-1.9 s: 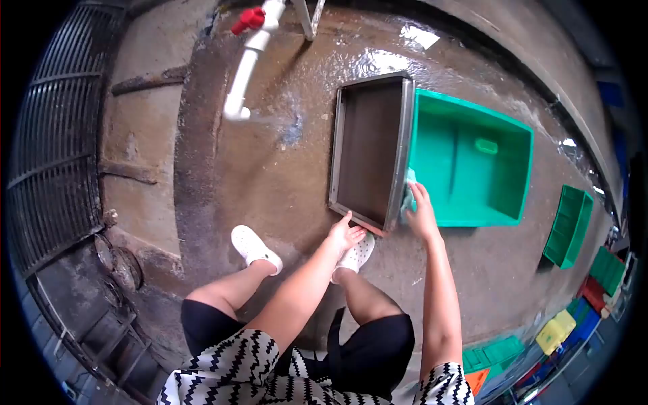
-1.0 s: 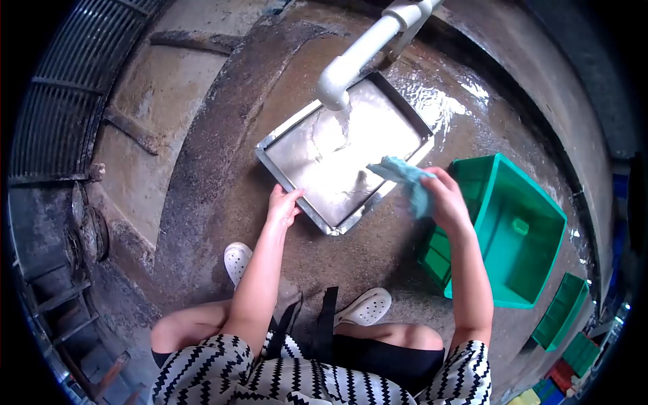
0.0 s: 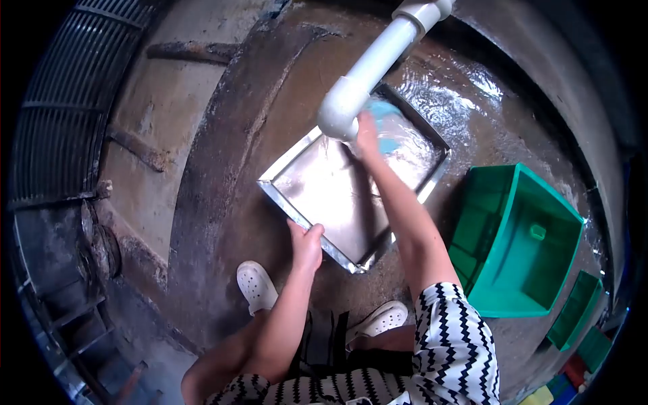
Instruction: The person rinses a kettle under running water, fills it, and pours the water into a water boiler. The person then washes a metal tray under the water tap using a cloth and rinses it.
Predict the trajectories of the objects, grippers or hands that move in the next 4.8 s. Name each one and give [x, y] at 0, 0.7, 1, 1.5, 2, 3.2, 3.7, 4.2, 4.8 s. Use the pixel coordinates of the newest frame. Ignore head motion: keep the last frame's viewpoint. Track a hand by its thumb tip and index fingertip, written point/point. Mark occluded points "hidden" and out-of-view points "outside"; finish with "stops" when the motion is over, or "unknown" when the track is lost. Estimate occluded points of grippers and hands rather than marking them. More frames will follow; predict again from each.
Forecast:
rectangular metal tray: [354, 180] [353, 177] [354, 176] [360, 181] [367, 184] [359, 208] [342, 217] [340, 223] [329, 199]
teal and pink cloth: [383, 127] [409, 143] [329, 149] [347, 222] [269, 161] [300, 204] [331, 157] [402, 140] [414, 80]
left hand: [321, 229]/[302, 209] [314, 227]/[303, 204] [312, 222]/[301, 202] [287, 202]/[309, 187] [263, 216]/[312, 184] [322, 255]/[304, 228] [294, 252]/[285, 230] [300, 248]/[296, 250] [289, 273]/[283, 249]
right hand: [346, 124]/[351, 113] [415, 141]/[412, 133] [317, 155]/[311, 142] [343, 245]/[338, 225] [278, 183]/[276, 176] [309, 190]/[303, 182] [341, 152]/[342, 148] [408, 144]/[409, 133] [401, 91]/[410, 76]

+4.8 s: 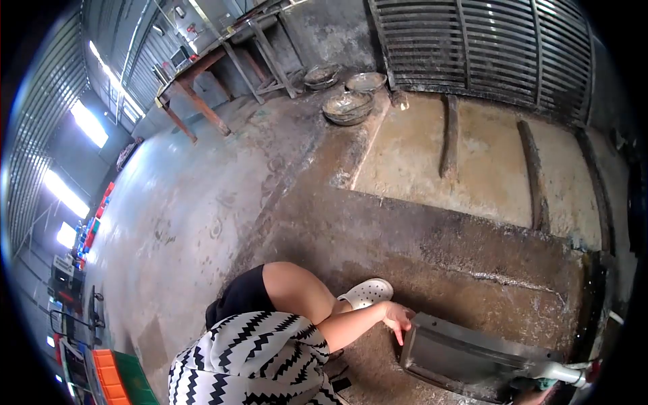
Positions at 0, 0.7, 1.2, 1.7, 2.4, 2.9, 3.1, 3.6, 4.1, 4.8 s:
rectangular metal tray: [471, 360] [469, 371] [489, 366] [486, 368] [474, 360] [472, 363] [466, 360] [524, 317] [532, 297] [494, 347]
teal and pink cloth: [545, 383] [517, 330] [531, 355] [521, 345] [488, 393] [508, 367] [514, 376] outside [510, 380] [437, 395]
left hand: [402, 339]/[422, 331] [497, 345]/[512, 312] [494, 326]/[504, 314] [494, 327]/[506, 314] [474, 318]/[485, 307] [476, 319]/[486, 309] [468, 316]/[480, 306] [504, 281]/[516, 263] [510, 276]/[519, 254] [482, 298]/[475, 309]
right hand: [538, 378]/[547, 379] [530, 333]/[532, 330] [543, 367]/[552, 362] [532, 339]/[535, 335] [482, 398]/[489, 396] [482, 394]/[493, 391] [515, 390]/[517, 389] outside [546, 380]/[530, 368] [468, 394]/[472, 387]

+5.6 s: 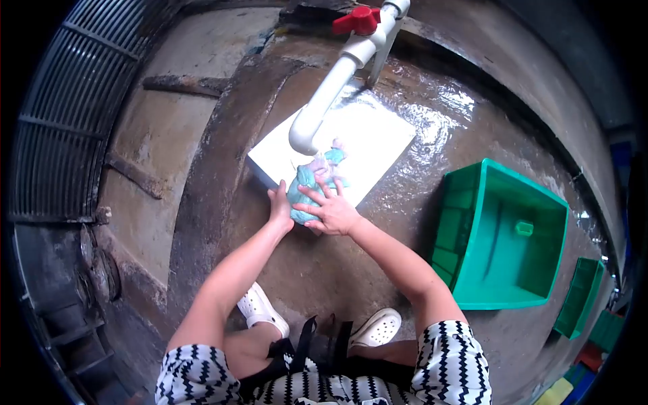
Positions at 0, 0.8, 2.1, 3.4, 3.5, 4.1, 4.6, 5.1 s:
rectangular metal tray: [332, 154] [328, 154] [330, 174] [311, 168] [308, 167] stops
teal and pink cloth: [316, 182] [311, 186] [300, 129] [258, 156] [281, 181] [377, 157] [354, 103] [240, 149]
left hand: [281, 181]/[282, 184] [267, 182]/[285, 177] [267, 206]/[278, 205] [220, 204]/[258, 177] [220, 198]/[258, 172] [241, 178]/[258, 173] [243, 200]/[258, 206] [243, 199]/[256, 205]
right hand: [309, 225]/[300, 206] [305, 219]/[294, 207] [293, 142]/[301, 120] [258, 196]/[246, 173] [296, 237]/[272, 215] [392, 188]/[382, 170] [351, 104]/[351, 99] [232, 150]/[232, 140]

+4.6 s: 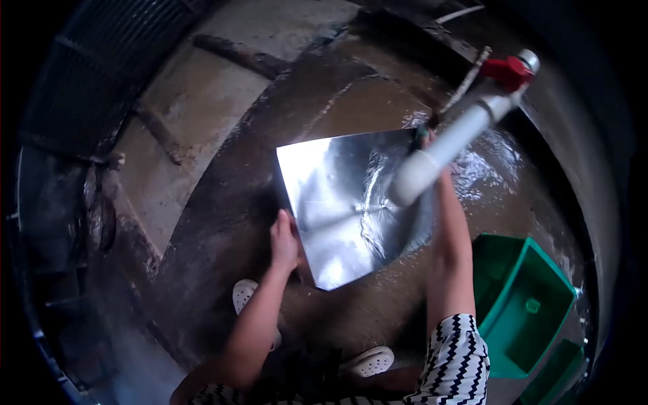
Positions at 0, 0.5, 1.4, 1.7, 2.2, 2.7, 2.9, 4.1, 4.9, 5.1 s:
rectangular metal tray: [356, 205] [362, 204] [371, 222] [394, 227] [430, 247] [383, 174] [400, 188] [421, 199] [292, 173] [172, 135]
teal and pink cloth: [422, 136] [296, 156] [386, 192] [374, 227] [552, 313] hidden hidden hidden hidden hidden
left hand: [279, 211]/[295, 223] [281, 211]/[293, 222] [293, 207]/[312, 205] [318, 185]/[339, 182] [393, 181]/[411, 181] [308, 125]/[315, 135] [325, 148]/[330, 158] [344, 230]/[348, 215] [192, 245]/[178, 203] [101, 248]/[75, 216]
right hand: [419, 137]/[419, 130] [286, 154]/[289, 142] [341, 210]/[346, 184] [376, 299]/[378, 280] [562, 306]/[570, 291] unknown

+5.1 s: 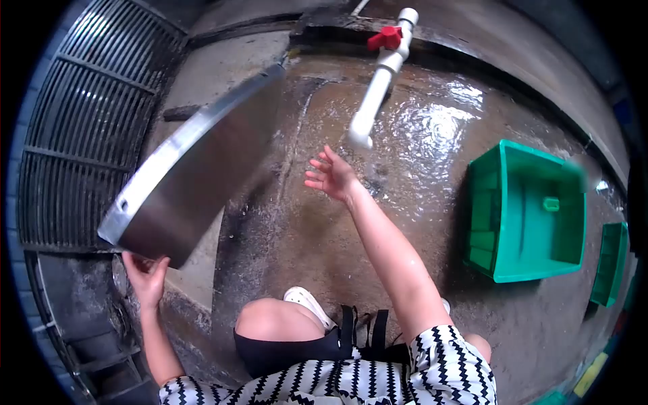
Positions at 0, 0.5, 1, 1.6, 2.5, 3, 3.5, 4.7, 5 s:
rectangular metal tray: [197, 172] [243, 200] [301, 174] [397, 155] [441, 175] [358, 182] [316, 190] [402, 182] [317, 181]
left hand: [163, 260]/[139, 242] [171, 223]/[166, 222] [218, 209]/[222, 197] [326, 169]/[318, 158] [366, 183]/[363, 170] [290, 204]/[286, 193] [251, 208]/[246, 191] [328, 184]/[317, 160] [252, 212]/[244, 195]
right hand: [328, 147]/[318, 156] [350, 180]/[348, 185] [375, 173]/[374, 157] [488, 189]/[491, 167] [544, 205]/[541, 187] [448, 203]/[450, 181] [394, 201]/[400, 187] [466, 206]/[474, 199] [400, 180]/[409, 163]

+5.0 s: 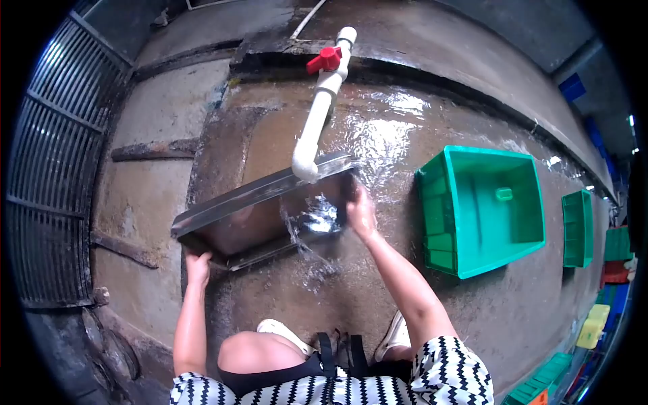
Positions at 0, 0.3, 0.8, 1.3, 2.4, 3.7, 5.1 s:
rectangular metal tray: [268, 215] [237, 224] [310, 231] [333, 223] [329, 220] [264, 227] [309, 276]
left hand: [209, 253]/[200, 237] [188, 273]/[184, 264] [293, 296]/[302, 299] [271, 217]/[247, 188] [262, 226]/[247, 197] [191, 253]/[194, 225] [303, 367]/[270, 351]
right hand: [350, 203]/[356, 184] [312, 199]/[311, 181] [329, 181]/[317, 172] [333, 190]/[312, 181] [329, 201]/[312, 185] [303, 175]/[310, 149] [344, 146]/[334, 140]

